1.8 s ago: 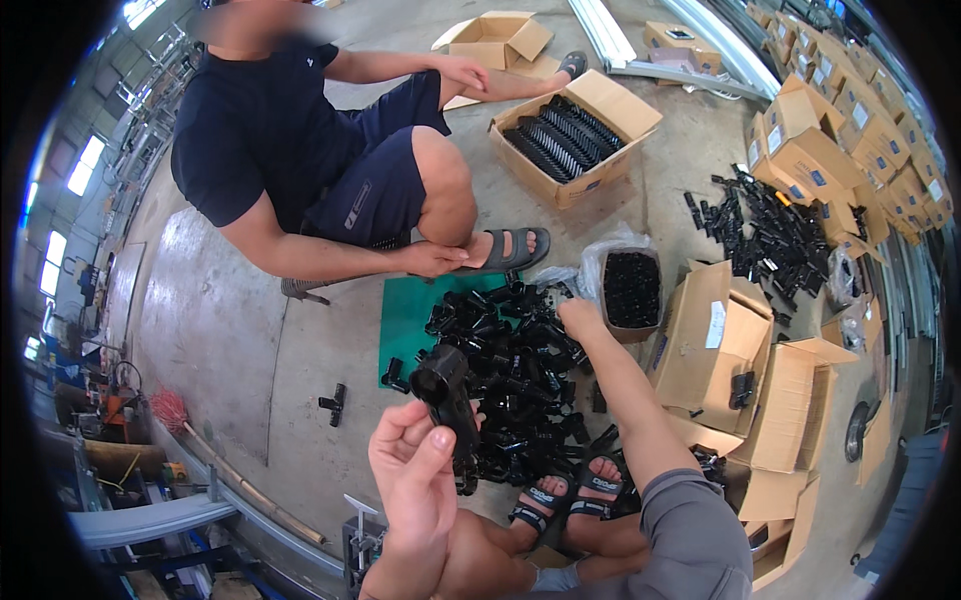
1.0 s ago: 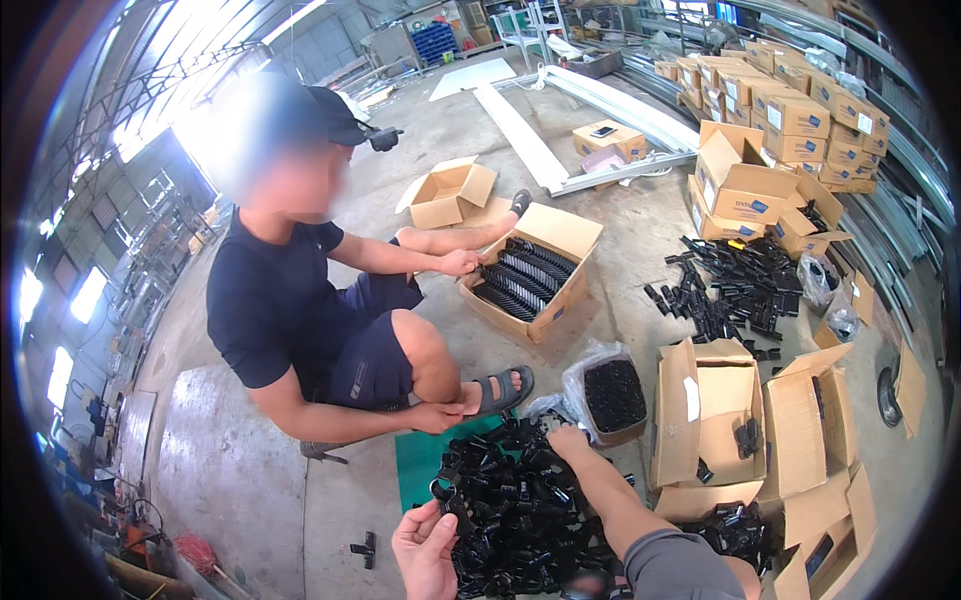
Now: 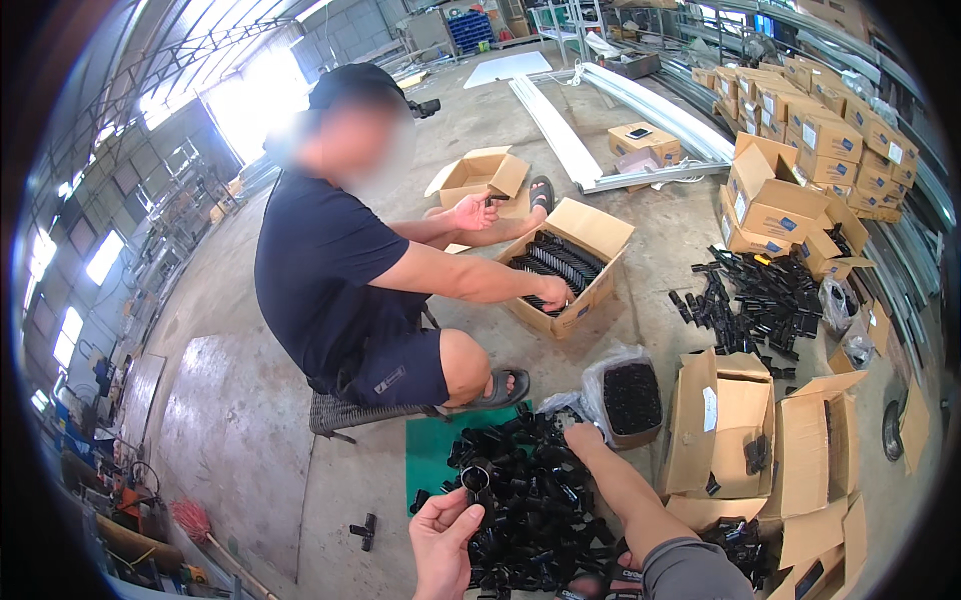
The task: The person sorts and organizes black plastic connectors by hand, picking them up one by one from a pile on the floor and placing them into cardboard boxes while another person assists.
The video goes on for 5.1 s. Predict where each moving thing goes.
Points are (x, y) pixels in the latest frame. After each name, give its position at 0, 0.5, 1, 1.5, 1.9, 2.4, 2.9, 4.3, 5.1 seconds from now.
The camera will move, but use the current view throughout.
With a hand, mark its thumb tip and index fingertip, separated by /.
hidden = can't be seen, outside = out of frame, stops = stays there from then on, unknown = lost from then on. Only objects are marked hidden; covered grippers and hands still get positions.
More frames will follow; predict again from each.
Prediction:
black T-shaped pipe connector: (479, 489) (493, 480) (546, 517) (571, 524) (586, 528) (594, 526) (600, 525) hidden hidden
left hand: (475, 509)/(461, 491) (487, 503)/(480, 488) (542, 542)/(530, 519) (573, 554)/(555, 531) (585, 557)/(567, 534) (592, 556)/(576, 533) (598, 557)/(584, 531) (631, 578)/(640, 542) (623, 574)/(631, 540)
right hand: (572, 438)/(573, 437) (551, 432)/(545, 425) (590, 543)/(586, 524) (603, 536)/(601, 521) (615, 540)/(618, 529) (619, 543)/(627, 532) (625, 536)/(634, 536) (753, 478)/(760, 479) (743, 463)/(748, 464)

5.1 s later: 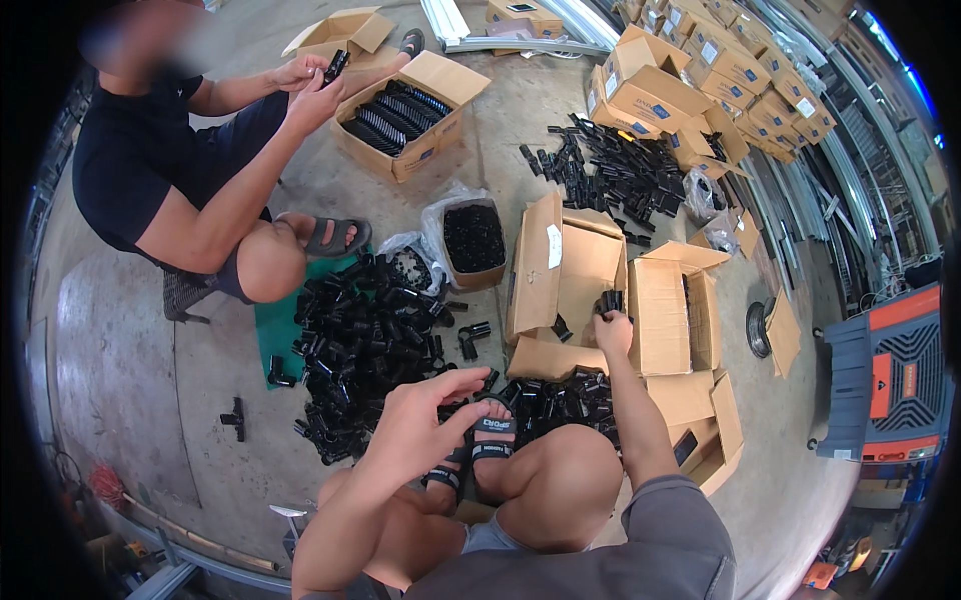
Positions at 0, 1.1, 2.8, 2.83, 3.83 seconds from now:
black T-shaped pipe connector: (610, 304) (440, 344) (451, 345) (452, 345) (452, 384)
left hand: (477, 409)/(480, 369) (449, 376)/(432, 321) (457, 380)/(431, 317) (456, 382)/(429, 319) (469, 413)/(439, 334)
right hand: (597, 318)/(602, 320) (440, 342)/(447, 329) (460, 347)/(459, 310) (459, 352)/(458, 314) (474, 378)/(460, 343)

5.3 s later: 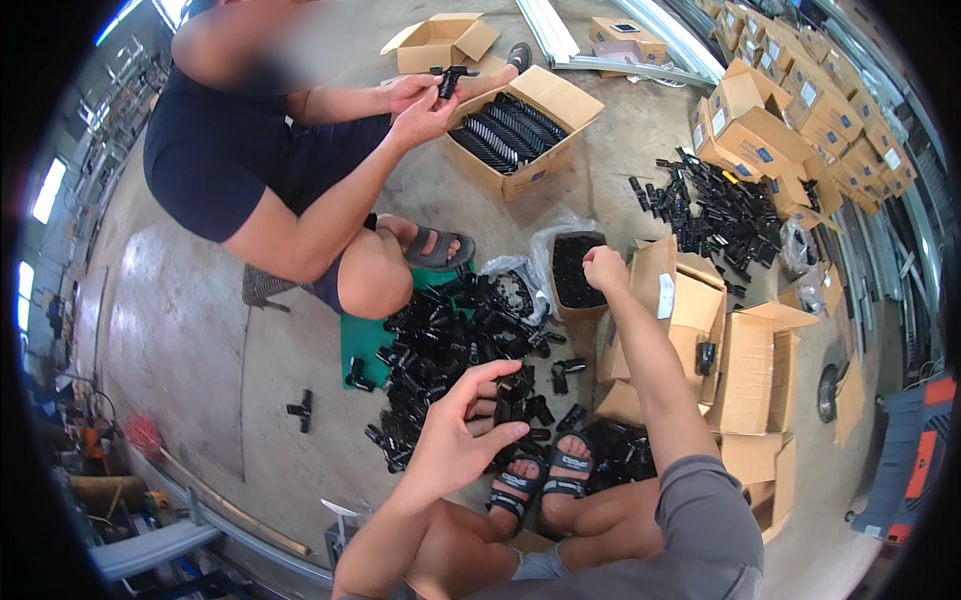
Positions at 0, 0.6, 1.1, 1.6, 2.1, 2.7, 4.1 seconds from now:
black T-shaped pipe connector: (510, 399) (486, 364) (495, 389) (506, 417) (514, 419) (513, 392) (537, 382)
left hand: (523, 430)/(519, 366) (495, 410)/(476, 331) (489, 417)/(472, 324) (503, 444)/(497, 344) (514, 445)/(504, 354) (518, 423)/(483, 377) (536, 416)/(520, 354)
right hand: (590, 262)/(589, 259) (564, 271)/(565, 266) (514, 310)/(510, 301) (519, 425)/(512, 421) (517, 430)/(513, 425) (534, 384)/(529, 346) (558, 377)/(558, 348)

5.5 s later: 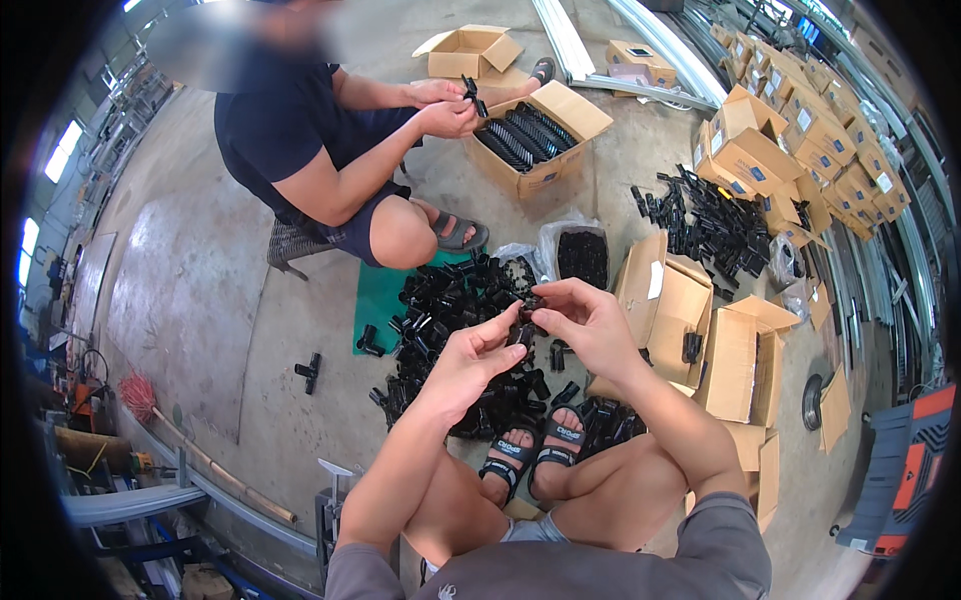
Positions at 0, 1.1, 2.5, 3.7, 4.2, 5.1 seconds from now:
black T-shaped pipe connector: (526, 322) (453, 282) (541, 303) (559, 299) (559, 295) (560, 305)
left hand: (521, 350)/(518, 305) (449, 286)/(447, 272) (544, 335)/(520, 282) (558, 328)/(526, 272) (556, 331)/(517, 271) (561, 339)/(520, 276)
right hand: (537, 313)/(533, 290) (516, 283)/(515, 279) (569, 319)/(569, 304) (579, 309)/(582, 315) (574, 311)/(586, 323) (574, 319)/(584, 327)

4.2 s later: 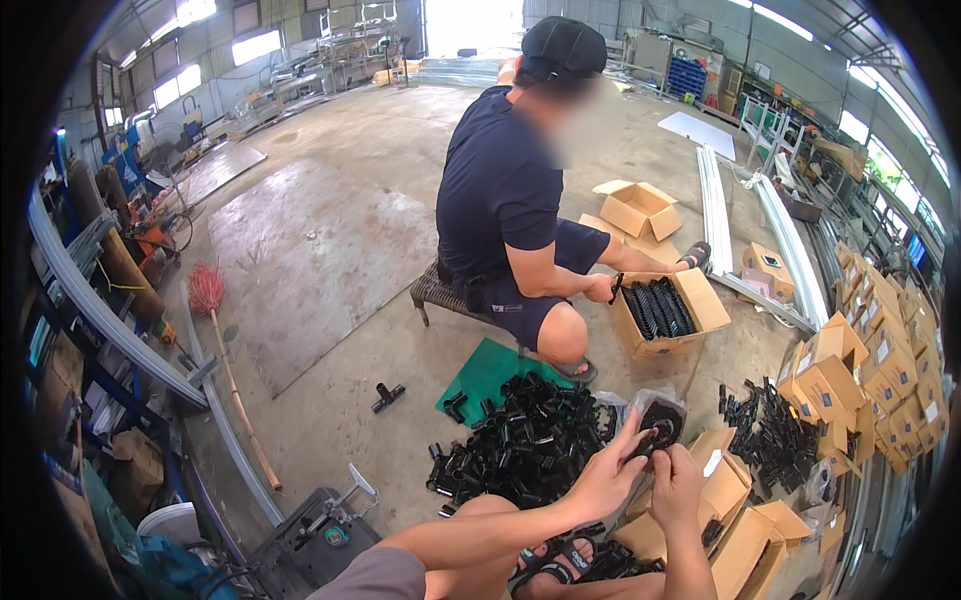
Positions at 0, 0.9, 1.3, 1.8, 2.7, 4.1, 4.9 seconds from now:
black T-shaped pipe connector: (655, 436) (653, 444) (642, 442) (658, 457) (654, 477) hidden hidden
left hand: (640, 462)/(634, 408) (641, 468)/(635, 412) (638, 459)/(633, 418) (649, 467)/(660, 428) (643, 500)/(662, 452) (602, 519)/(632, 486) (614, 537)/(636, 507)
right hand: (661, 451)/(663, 464) (660, 456)/(661, 466) (687, 450)/(667, 474) (693, 458)/(684, 454) (665, 479)/(672, 455) (695, 541)/(698, 544) (704, 538)/(699, 541)

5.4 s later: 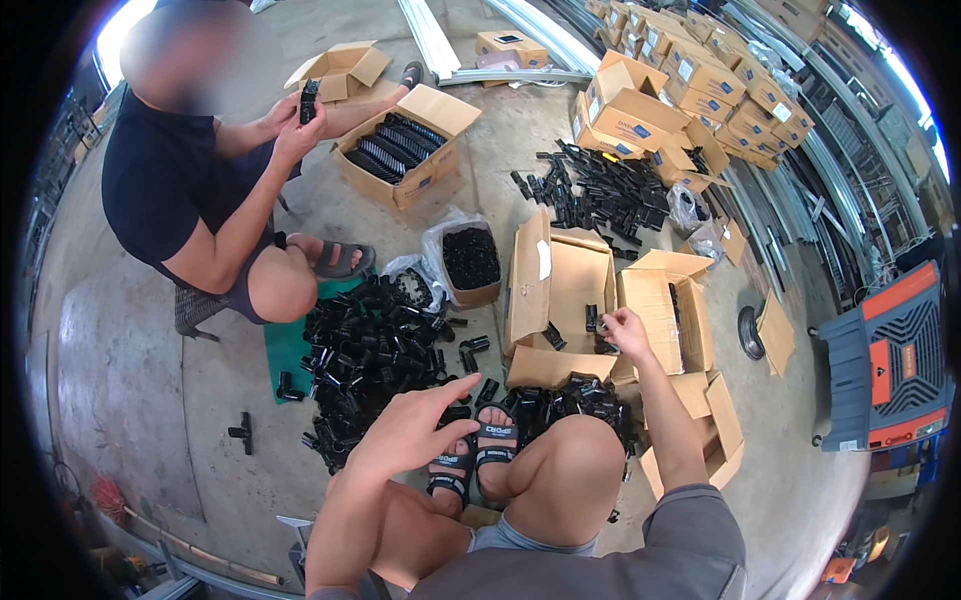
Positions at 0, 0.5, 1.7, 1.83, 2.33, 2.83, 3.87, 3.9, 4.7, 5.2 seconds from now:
black connector half shell: (605, 328) hidden (492, 386) (486, 378) (461, 354) (445, 327) (453, 344) (452, 344) (445, 352) (452, 359)
black connector half shell: (554, 337) (555, 340) hidden hidden (452, 371) (422, 343) (441, 352) (440, 353) (434, 355) (432, 361)
left hand: (474, 427)/(475, 376) (463, 426)/(463, 376) (487, 399)/(504, 373) (478, 391)/(490, 367) (443, 357)/(469, 333) (443, 353)/(440, 328) (458, 384)/(452, 340) (458, 384)/(451, 341) (454, 387)/(444, 342) (452, 390)/(443, 346)
right hand: (602, 315)/(604, 317) (560, 331)/(573, 331) (508, 396)/(492, 378) (496, 387)/(481, 374) (448, 351)/(432, 308) (444, 325)/(447, 303) (463, 342)/(440, 306) (462, 342)/(440, 306) (462, 351)/(438, 318) (464, 350)/(443, 319)

